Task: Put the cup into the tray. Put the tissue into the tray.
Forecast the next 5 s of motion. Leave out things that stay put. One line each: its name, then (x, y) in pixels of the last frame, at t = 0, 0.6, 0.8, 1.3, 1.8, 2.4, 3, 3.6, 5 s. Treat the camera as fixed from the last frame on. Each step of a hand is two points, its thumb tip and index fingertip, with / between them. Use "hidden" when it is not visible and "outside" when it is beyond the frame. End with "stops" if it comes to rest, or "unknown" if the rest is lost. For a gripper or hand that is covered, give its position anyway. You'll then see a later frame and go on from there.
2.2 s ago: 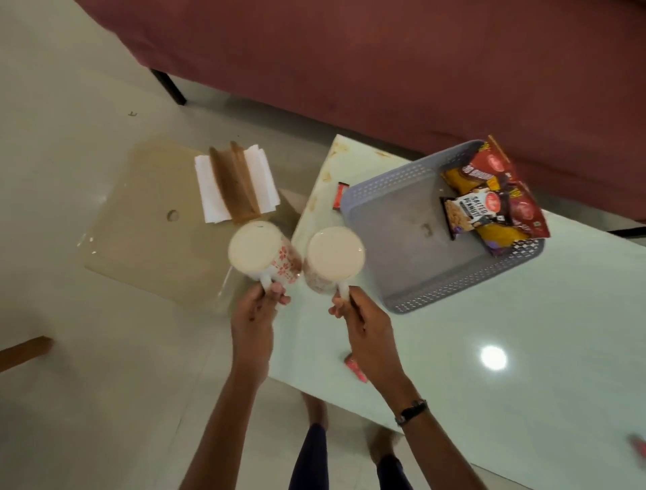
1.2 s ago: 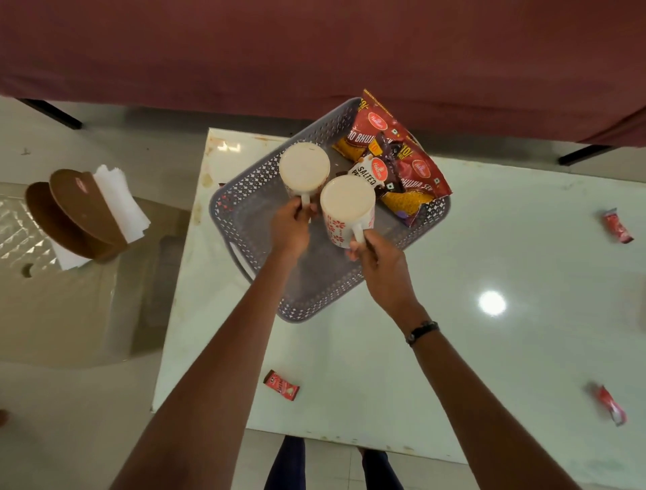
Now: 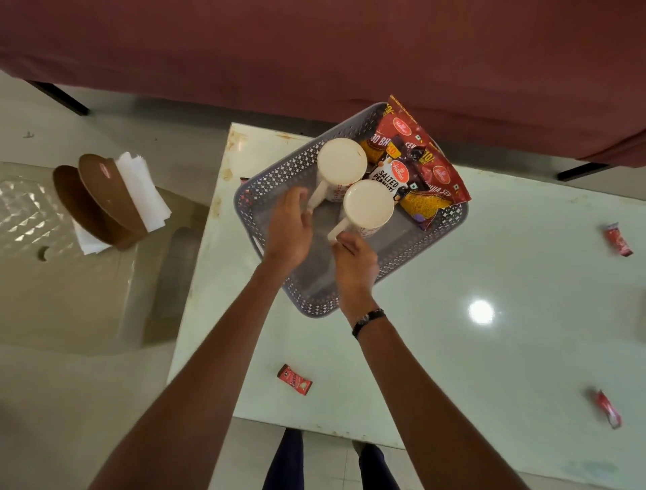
brown wooden tissue holder: (99, 202) (99, 202) (99, 202) (95, 202) (193, 189) (288, 236) (280, 233) stops
stack of white tissues: (139, 196) (139, 196) (139, 196) (139, 196) (139, 196) (139, 196) (153, 195) (158, 194) (144, 195)
left hand: (305, 208)/(307, 193) (106, 249)/(106, 233) (36, 255)/(34, 232) (74, 238)/(72, 210) (117, 227)/(116, 206) (254, 247)/(257, 214) (158, 219)/(142, 195) (105, 213)/(99, 202) (59, 214)/(77, 222)
right hand: (337, 242)/(336, 236) (193, 227)/(184, 223) (107, 202)/(112, 192) (100, 201)/(113, 196) (204, 195)/(206, 189) (300, 237)/(307, 238) (177, 193)/(190, 167) (205, 204)/(220, 175) (85, 243)/(93, 230)

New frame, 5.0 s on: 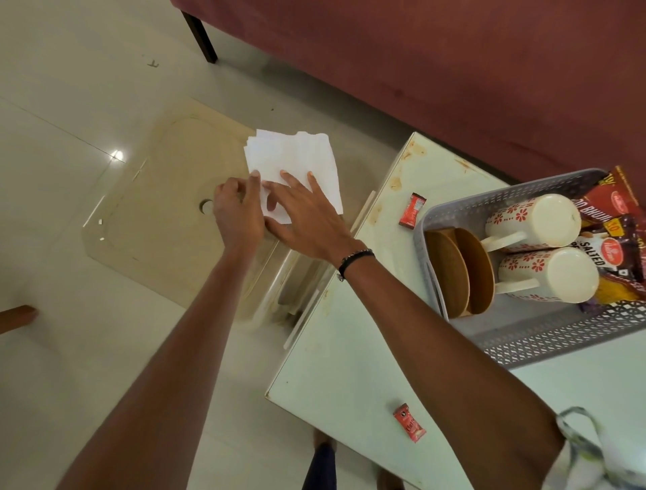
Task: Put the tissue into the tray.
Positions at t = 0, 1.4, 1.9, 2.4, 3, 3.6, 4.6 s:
stack of white tissues: (293, 174) (399, 213) (482, 319) (479, 253) (470, 265) (476, 274) (497, 296)
left hand: (251, 176)/(258, 189) (306, 260)/(400, 239) (500, 333)/(470, 313) (488, 274)/(475, 282) (479, 276)/(468, 282) (481, 274)/(471, 274) (454, 292)/(448, 279)
right hand: (265, 215)/(268, 201) (503, 230)/(493, 207) (518, 338)/(525, 327) (521, 266)/(529, 252) (504, 276)/(503, 279) (510, 274)/(504, 276) outside

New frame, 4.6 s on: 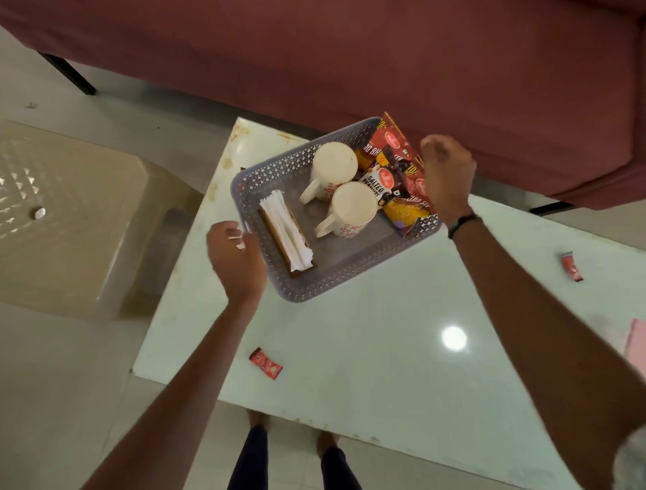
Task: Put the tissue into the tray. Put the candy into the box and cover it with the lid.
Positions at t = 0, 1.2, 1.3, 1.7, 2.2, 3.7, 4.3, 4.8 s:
white mug with red flowers: (333, 169) (393, 195) (419, 212) (489, 310) (487, 299) (473, 283) stops
white mug with red flowers: (352, 208) (399, 248) (422, 268) (476, 367) (472, 349) (460, 328) stops
brown wooden tissue holder: (290, 232) (345, 267) (371, 288) (426, 367) (428, 340) (395, 302) stops
stack of white tissues: (286, 230) (316, 250) (334, 265) (389, 334) (402, 320) (398, 304) stops
grey perforated plastic tray: (338, 209) (388, 246) (409, 265) (463, 359) (465, 340) (455, 322) stops
left hand: (242, 233)/(239, 225) (279, 217)/(290, 243) (299, 227)/(315, 248) (378, 291)/(361, 306) (383, 277)/(386, 303) (378, 263)/(377, 289) (537, 353)/(540, 354) outside/(641, 360)
right hand: (430, 140)/(419, 143) (487, 202)/(475, 212) (518, 230)/(503, 239) (594, 360)/(557, 357) (568, 342)/(556, 351) (561, 323)/(536, 330) (628, 392)/(622, 387) (635, 365)/outside

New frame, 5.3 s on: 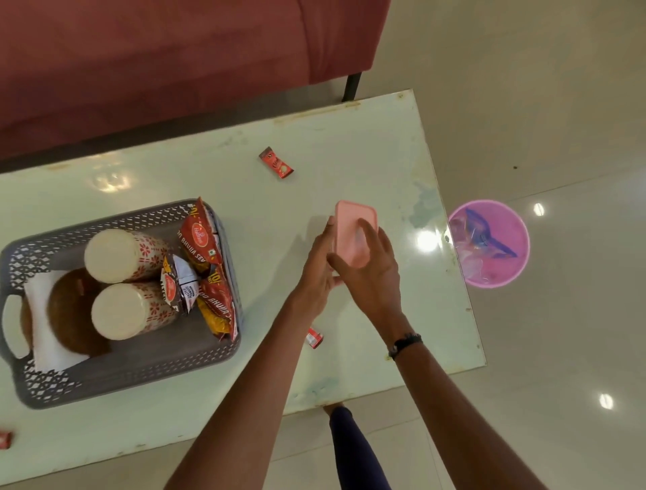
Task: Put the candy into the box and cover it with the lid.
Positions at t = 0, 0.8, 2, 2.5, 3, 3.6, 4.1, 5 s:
clear plastic box: (351, 240) (324, 243) (320, 237) stops
pink plastic lid: (355, 233) (344, 223) (388, 224) stops
red wrapped candy: (313, 337) (313, 337) (313, 337) (313, 337) (307, 328) (280, 150) (266, 163) hidden
left hand: (335, 221)/(346, 224) (306, 230)/(325, 226) (302, 225)/(309, 225) (287, 256)/(291, 252) (281, 329)/(279, 316) (261, 225)/(253, 205) (247, 224)/(241, 206) (221, 270)/(223, 253)
right hand: (332, 251)/(364, 219) (345, 246)/(342, 220) (409, 232)/(395, 227) (410, 268)/(409, 265) (296, 333)/(303, 320) (282, 156)/(283, 149) (268, 168)/(273, 156) (273, 237)/(267, 216)

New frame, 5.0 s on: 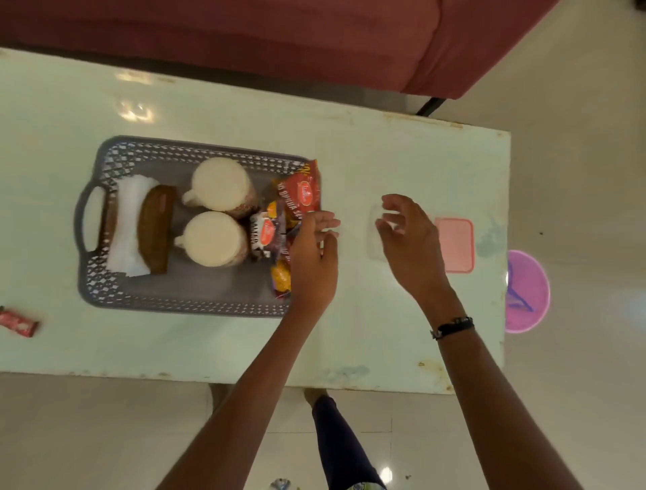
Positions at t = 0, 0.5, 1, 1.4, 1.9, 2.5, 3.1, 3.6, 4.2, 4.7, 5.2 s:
clear plastic box: (386, 232) (386, 232) (386, 232) (386, 232) (386, 232) (386, 232) (386, 232) (386, 232) (386, 232) (403, 230) (407, 229)
pink plastic lid: (454, 245) (454, 245) (454, 245) (454, 245) (454, 245) (454, 245) (454, 245) (454, 245) (449, 242) (431, 230) (412, 222)
red wrapped candy: (18, 322) (18, 322) outside (3, 258) (8, 258) (34, 257) (389, 234) (408, 245) (408, 245) (408, 245) hidden
red wrapped candy: hidden outside outside outside outside (77, 246) (416, 253) (428, 229) (415, 236) (415, 236) hidden
left hand: (329, 232)/(333, 218) (20, 306)/(17, 297) outside outside outside outside/(10, 236) (400, 235)/(400, 228) (397, 236)/(403, 222) (389, 235)/(388, 215) (390, 237)/(390, 212) (394, 234)/(392, 211)
right hand: (384, 219)/(384, 198) (61, 251)/(45, 241) outside outside (3, 212)/outside (45, 248)/(53, 241) (421, 256)/(417, 253) (440, 234)/(437, 232) (437, 250)/(478, 241) (426, 239)/(443, 219) (413, 227)/(433, 210)

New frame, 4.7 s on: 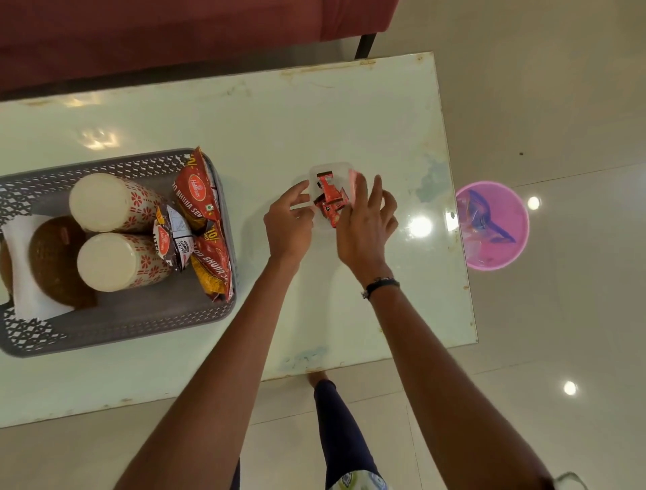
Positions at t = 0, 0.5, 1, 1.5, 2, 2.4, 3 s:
clear plastic box: (332, 196) (334, 194) (330, 197) (331, 199) (276, 222) (255, 226) (230, 244)
pink plastic lid: (357, 189) (335, 186) (332, 191) (331, 195) (275, 218) (255, 223) (231, 241)
left hand: (310, 209)/(305, 182) (311, 204)/(306, 180) (311, 201)/(295, 165) (306, 199)/(303, 160) (275, 253)/(269, 209) (272, 280)/(261, 244) (211, 291)/(194, 241)
right hand: (348, 201)/(365, 174) (331, 192)/(351, 167) (324, 199)/(346, 168) (344, 196)/(363, 170) (292, 227)/(301, 216) (267, 234)/(279, 223) (242, 244)/(263, 225)

